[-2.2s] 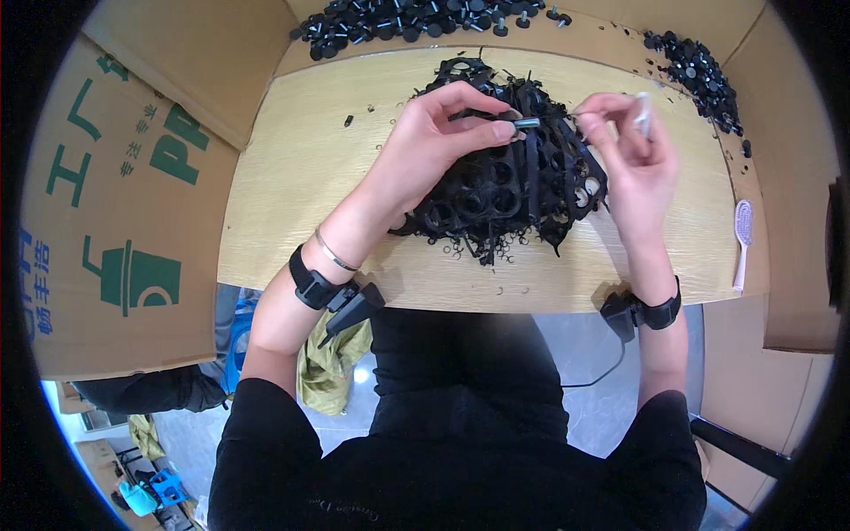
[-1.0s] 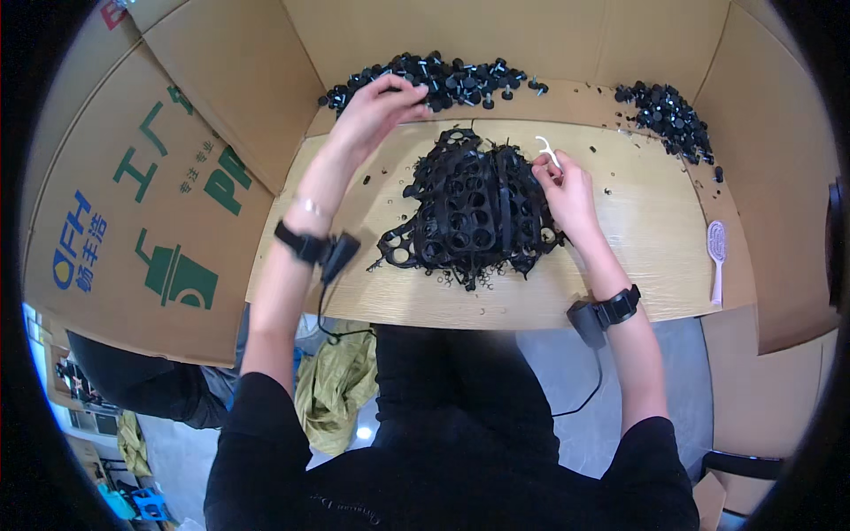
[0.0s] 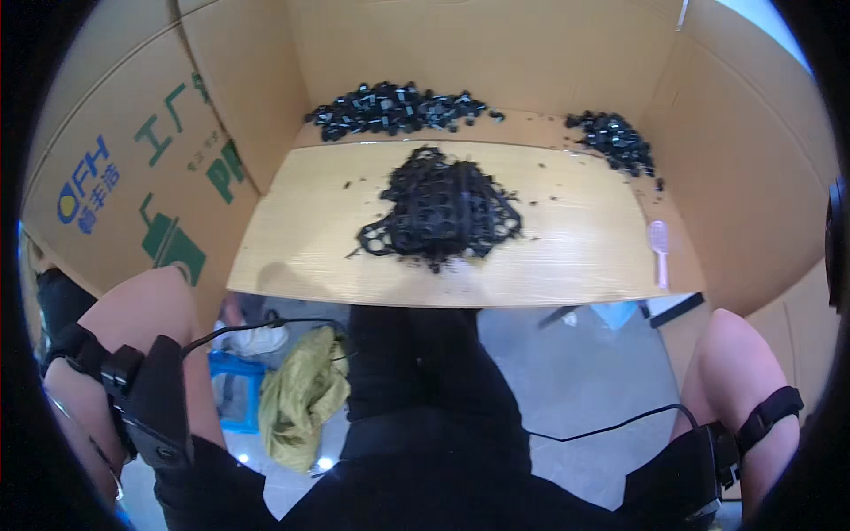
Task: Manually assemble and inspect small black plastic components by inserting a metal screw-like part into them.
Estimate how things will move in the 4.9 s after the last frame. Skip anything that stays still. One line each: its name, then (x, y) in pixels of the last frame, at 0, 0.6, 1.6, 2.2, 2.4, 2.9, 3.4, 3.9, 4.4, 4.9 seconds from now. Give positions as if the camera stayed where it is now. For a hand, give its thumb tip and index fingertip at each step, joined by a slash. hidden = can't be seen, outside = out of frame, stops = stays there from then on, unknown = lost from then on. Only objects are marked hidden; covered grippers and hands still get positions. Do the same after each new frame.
white floss pick: (706, 208) hidden (544, 219) (544, 219) (544, 219) (544, 219) (544, 219) (544, 219) (546, 210) (547, 229)
left hand: (374, 371)/(392, 319) (444, 252)/(446, 223) (599, 270)/(607, 237) (612, 308)/(624, 278) (593, 302)/(606, 269) (278, 374)/(310, 311) (401, 364)/(408, 347) (364, 276)/(361, 237) (372, 269)/(356, 230) (370, 270)/(359, 232)

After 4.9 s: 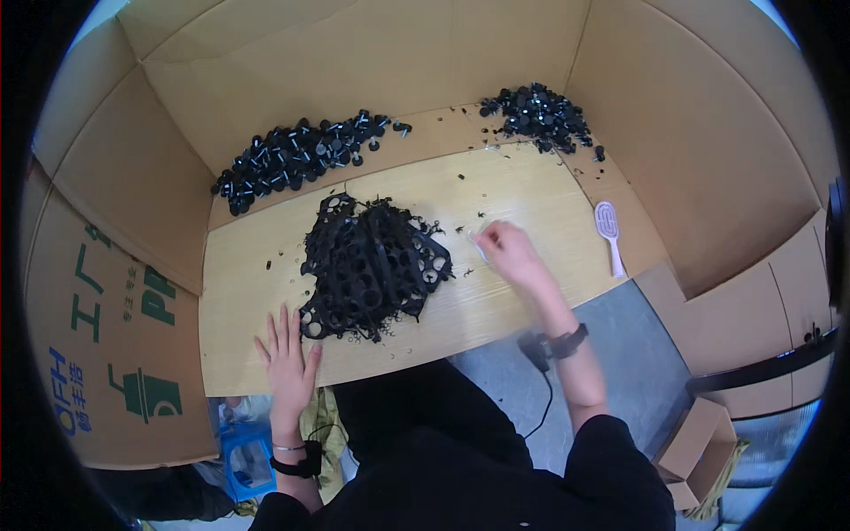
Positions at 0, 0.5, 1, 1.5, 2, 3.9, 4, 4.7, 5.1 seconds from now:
white floss pick: (481, 251) (471, 248) (496, 233) stops
right hand: (484, 234)/(495, 232) (480, 262)/(485, 250) (527, 179)/(535, 175) (452, 206)/(445, 184) (443, 211)/(441, 204) (452, 113)/(466, 108) (451, 113)/(465, 109) (452, 114)/(442, 110) (445, 137)/(433, 136)

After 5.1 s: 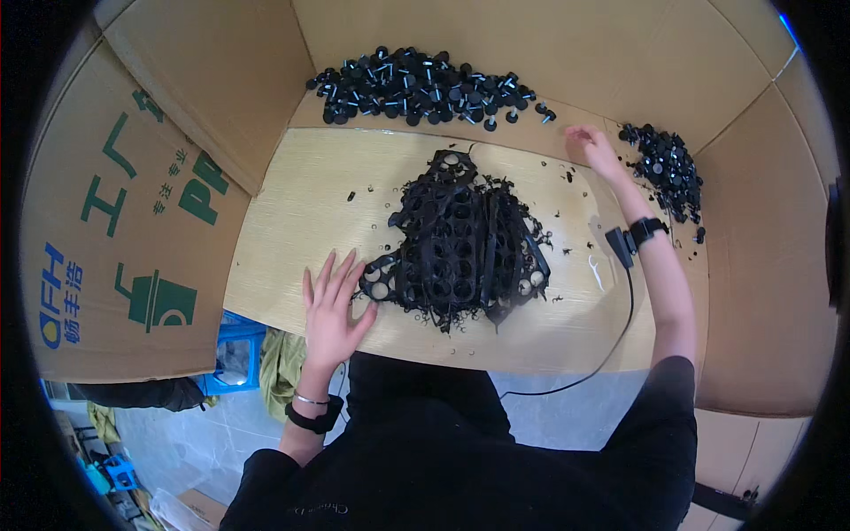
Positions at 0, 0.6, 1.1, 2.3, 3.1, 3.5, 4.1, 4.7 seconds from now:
right hand: (581, 142)/(569, 135) (584, 168)/(585, 165) (501, 184)/(507, 167) (496, 200)/(505, 175) (515, 306)/(554, 267) (473, 344)/(535, 262) (477, 307)/(527, 244) (530, 305)/(546, 251)

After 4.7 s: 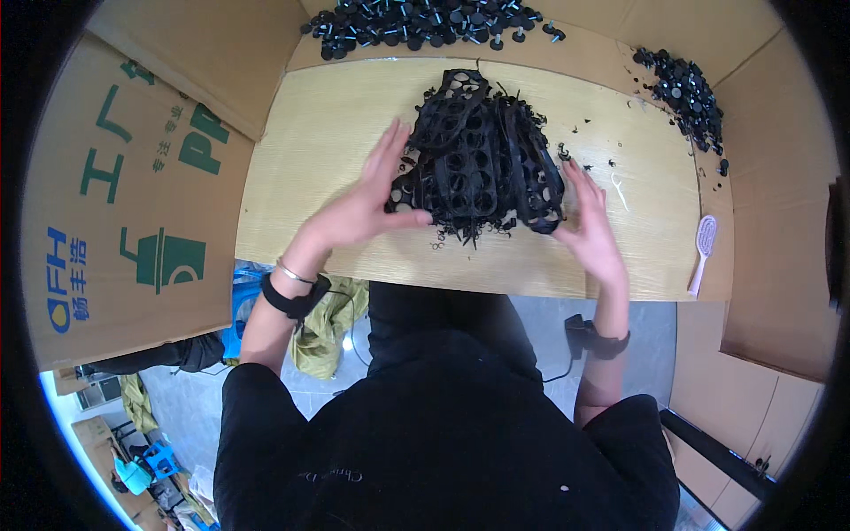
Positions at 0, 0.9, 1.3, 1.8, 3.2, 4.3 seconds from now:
left hand: (427, 211)/(408, 130) (443, 78)/(461, 76) (459, 62)/(470, 68) (473, 71)/(483, 66) (384, 180)/(374, 129) (410, 219)/(374, 170)
right hand: (553, 226)/(566, 167) (549, 103)/(540, 94) (576, 115)/(573, 106) (615, 154)/(614, 140) (574, 152)/(565, 136) (594, 209)/(600, 181)

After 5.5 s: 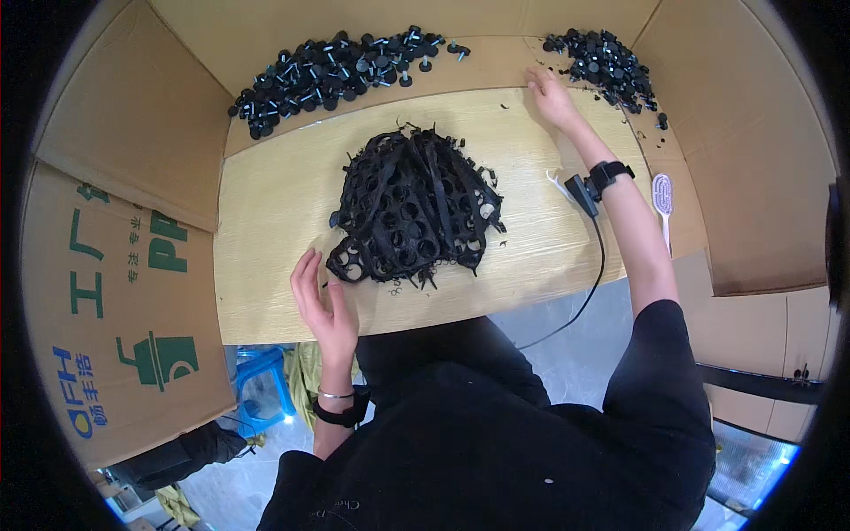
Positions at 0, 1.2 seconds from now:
right hand: (520, 90)/(519, 85) (510, 138)/(499, 119)

